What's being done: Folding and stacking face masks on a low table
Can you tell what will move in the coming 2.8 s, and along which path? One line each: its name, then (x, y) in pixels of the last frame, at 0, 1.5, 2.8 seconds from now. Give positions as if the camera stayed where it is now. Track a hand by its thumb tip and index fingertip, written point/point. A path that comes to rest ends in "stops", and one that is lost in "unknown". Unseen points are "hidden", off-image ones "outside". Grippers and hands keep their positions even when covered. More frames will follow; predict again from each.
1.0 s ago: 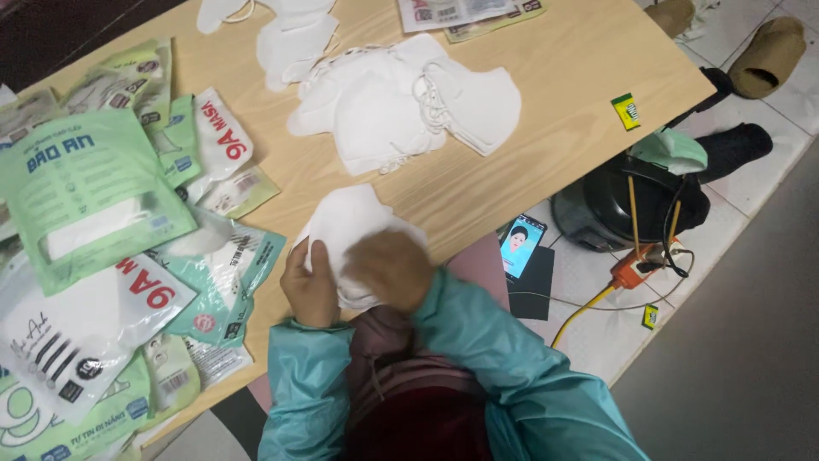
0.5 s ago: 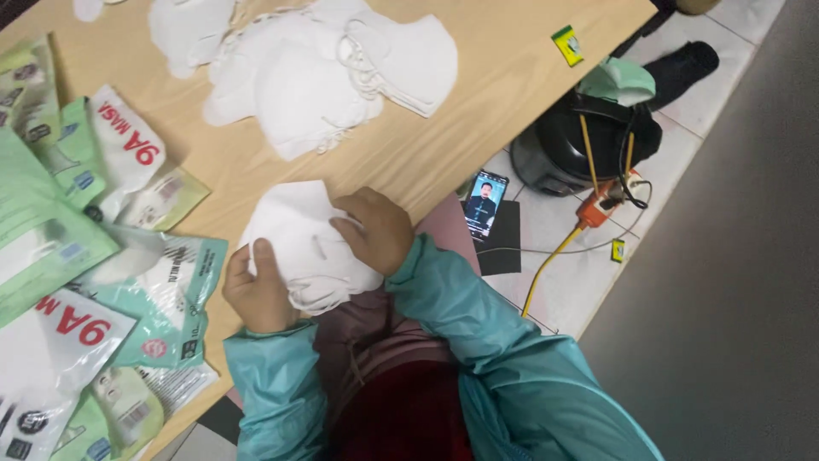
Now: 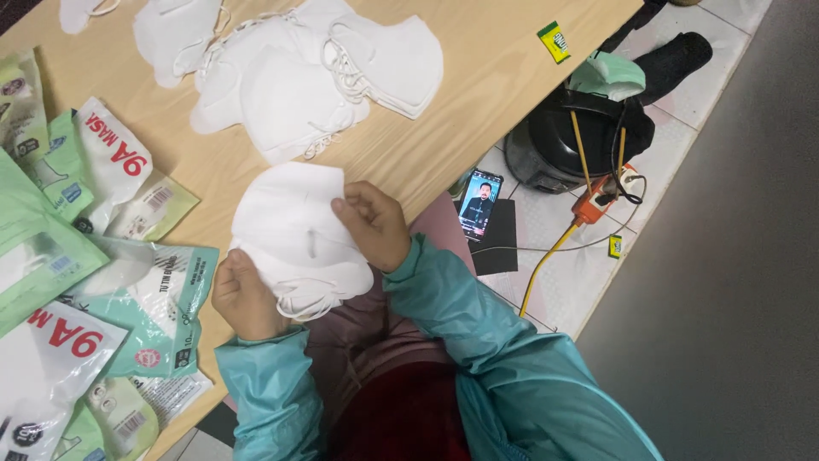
stack of folded white face masks: (298, 238) (298, 252) (305, 254)
single white face mask: (287, 105) (277, 102) (295, 239)
left hand: (234, 250)/(251, 254) (258, 249)/(253, 236) (261, 246)/(255, 232)
right hand: (334, 205)/(332, 197) (306, 127)/(307, 124) (312, 125)/(315, 125)

